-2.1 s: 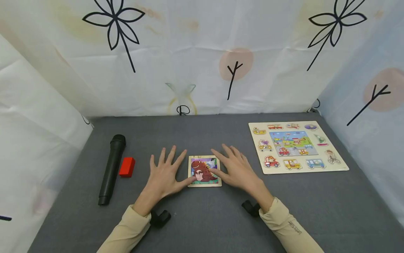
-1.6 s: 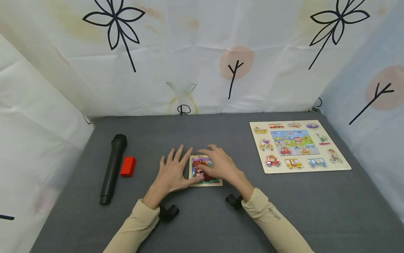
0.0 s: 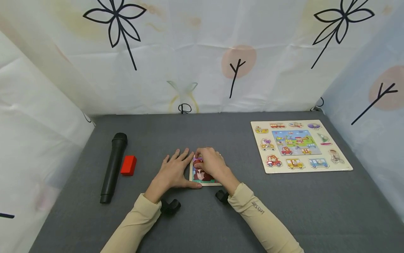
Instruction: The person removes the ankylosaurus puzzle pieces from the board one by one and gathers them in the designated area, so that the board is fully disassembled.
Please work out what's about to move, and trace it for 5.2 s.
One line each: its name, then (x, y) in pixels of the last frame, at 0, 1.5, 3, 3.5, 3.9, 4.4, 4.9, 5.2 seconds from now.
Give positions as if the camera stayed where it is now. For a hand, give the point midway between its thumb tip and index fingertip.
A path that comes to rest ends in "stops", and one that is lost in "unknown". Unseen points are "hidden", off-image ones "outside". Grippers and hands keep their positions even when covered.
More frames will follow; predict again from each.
purple and red corner puzzle piece: (198, 160) (198, 160) (208, 150) (223, 148) stops
right hand: (193, 163) (193, 163) (206, 151) (222, 147) (223, 149) (219, 148) (205, 156) (198, 161)

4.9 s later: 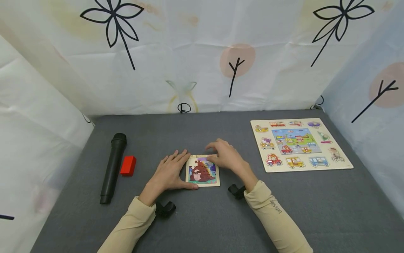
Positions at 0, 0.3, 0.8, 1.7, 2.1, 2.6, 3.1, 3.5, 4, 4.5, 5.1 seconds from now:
purple and red edge puzzle piece: (202, 161) (202, 161) (202, 162) (202, 161) (202, 161) (202, 161) (202, 161) (202, 161) (203, 159) (212, 155) (230, 149)
right hand: (205, 155) (198, 161) (195, 166) (195, 166) (196, 166) (195, 163) (196, 163) (198, 163) (198, 161) (209, 156) (227, 150)

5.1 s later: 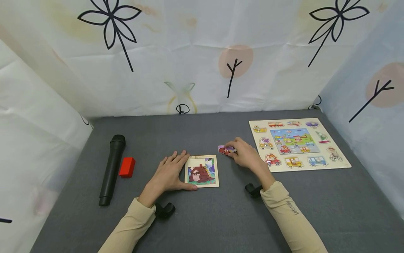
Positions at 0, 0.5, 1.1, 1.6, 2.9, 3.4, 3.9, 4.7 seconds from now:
right hand: (226, 151) (231, 150) (231, 149) (225, 148) (204, 168) (204, 168) (204, 169) (203, 165)

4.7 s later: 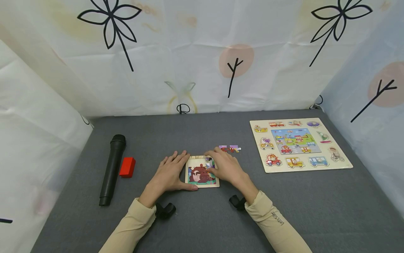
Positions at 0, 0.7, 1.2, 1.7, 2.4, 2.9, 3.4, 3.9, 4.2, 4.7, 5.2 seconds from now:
purple, white and green corner puzzle piece: (210, 162) (210, 162) (210, 162) (214, 161) (234, 154) (246, 149) stops
right hand: (204, 165) (207, 164) (207, 163) (211, 159) (232, 151) (245, 147) (245, 147) (241, 147) (231, 149) (209, 160) (194, 172)

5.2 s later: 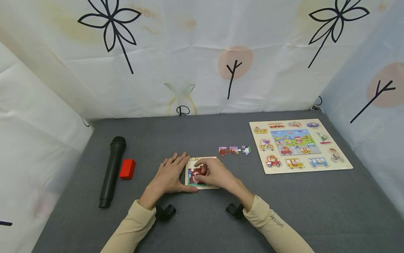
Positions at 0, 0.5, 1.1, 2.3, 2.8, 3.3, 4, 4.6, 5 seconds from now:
dinosaur face puzzle piece: (193, 172) (194, 173) (194, 173) (194, 172) (194, 172) (196, 170) (216, 162) (224, 162) (224, 162)
right hand: (194, 174) (190, 175) (191, 176) (191, 176) (193, 173) (193, 171) (215, 163) (222, 162) (223, 163)

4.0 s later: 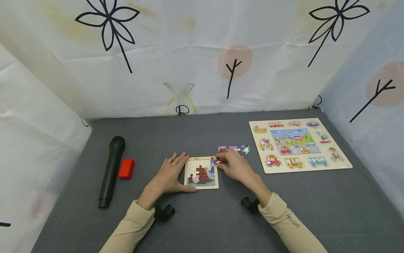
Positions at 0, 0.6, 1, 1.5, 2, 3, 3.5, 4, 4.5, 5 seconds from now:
dinosaur face puzzle piece: (216, 162) (223, 161) stops
right hand: (214, 163) (222, 162) (223, 162) (220, 163) (210, 169) (200, 173) (195, 175) stops

